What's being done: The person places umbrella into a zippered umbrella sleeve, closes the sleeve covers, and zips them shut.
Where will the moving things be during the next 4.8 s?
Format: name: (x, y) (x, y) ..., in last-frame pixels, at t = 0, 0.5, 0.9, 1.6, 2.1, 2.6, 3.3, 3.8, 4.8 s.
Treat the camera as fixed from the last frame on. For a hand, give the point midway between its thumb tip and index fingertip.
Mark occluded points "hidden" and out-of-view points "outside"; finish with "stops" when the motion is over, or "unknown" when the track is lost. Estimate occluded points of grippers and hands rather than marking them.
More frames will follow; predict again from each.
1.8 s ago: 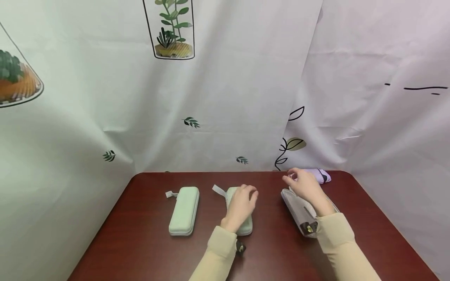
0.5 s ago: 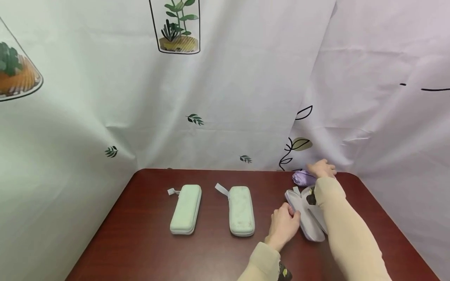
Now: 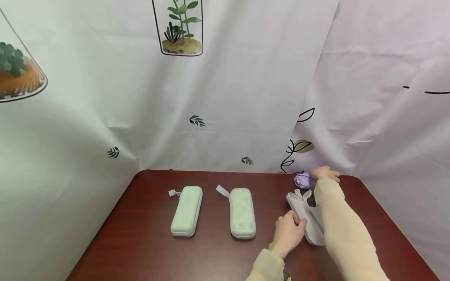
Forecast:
folded purple umbrella: (314, 180) (314, 181) (314, 183) (321, 176) (323, 172) (321, 186) (328, 216) (332, 222) (334, 224)
left hand: (302, 224) (299, 227) (298, 226) (298, 225) (297, 223) (294, 220) (291, 220) (292, 223) (288, 222)
right hand: (321, 171) (320, 174) (321, 175) (325, 171) (324, 167) (321, 181) (323, 212) (325, 219) (327, 222)

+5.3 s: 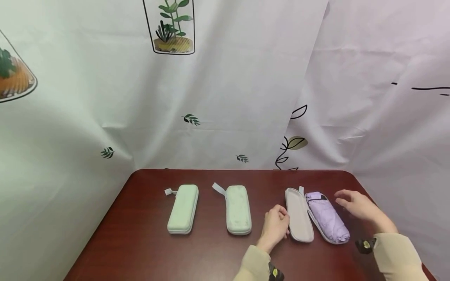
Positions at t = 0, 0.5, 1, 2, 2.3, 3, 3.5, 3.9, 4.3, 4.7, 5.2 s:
folded purple umbrella: (327, 217) (322, 217) (312, 216) hidden hidden hidden hidden hidden hidden hidden hidden
purple zippered umbrella case: (313, 216) (311, 216) (303, 216) (299, 212) (299, 214) (300, 213) (300, 213) (299, 214) (297, 216) stops
left hand: (287, 218) (288, 216) (288, 204) (301, 206) (306, 211) (309, 220) (303, 222) (299, 220) (285, 204) stops
right hand: (334, 204) (331, 218) (321, 219) (309, 219) (310, 220) (311, 217) (307, 213) (300, 217) stops

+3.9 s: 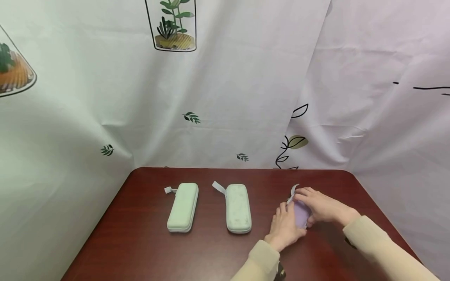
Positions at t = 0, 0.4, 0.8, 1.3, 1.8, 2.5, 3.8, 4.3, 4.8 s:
purple zippered umbrella case: (299, 213) (297, 215) (297, 215) (297, 216) (295, 213) (292, 208) stops
left hand: (299, 219) (285, 203) (286, 202) (284, 204) (276, 209) (261, 209) (267, 219) (269, 217) (271, 212)
right hand: (300, 216) (300, 216) (301, 217) (300, 219) (298, 217) (294, 213) stops

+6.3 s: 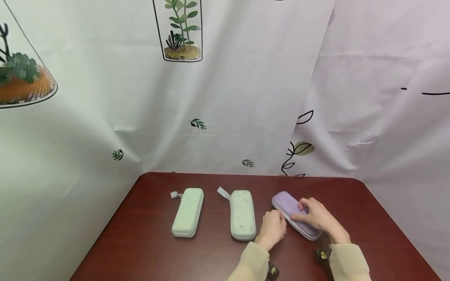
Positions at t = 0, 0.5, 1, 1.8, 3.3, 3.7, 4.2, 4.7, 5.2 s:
right hand: (296, 217) (296, 217) (297, 214) (301, 211) (303, 224) (299, 220) (307, 218) (307, 218) (303, 222)

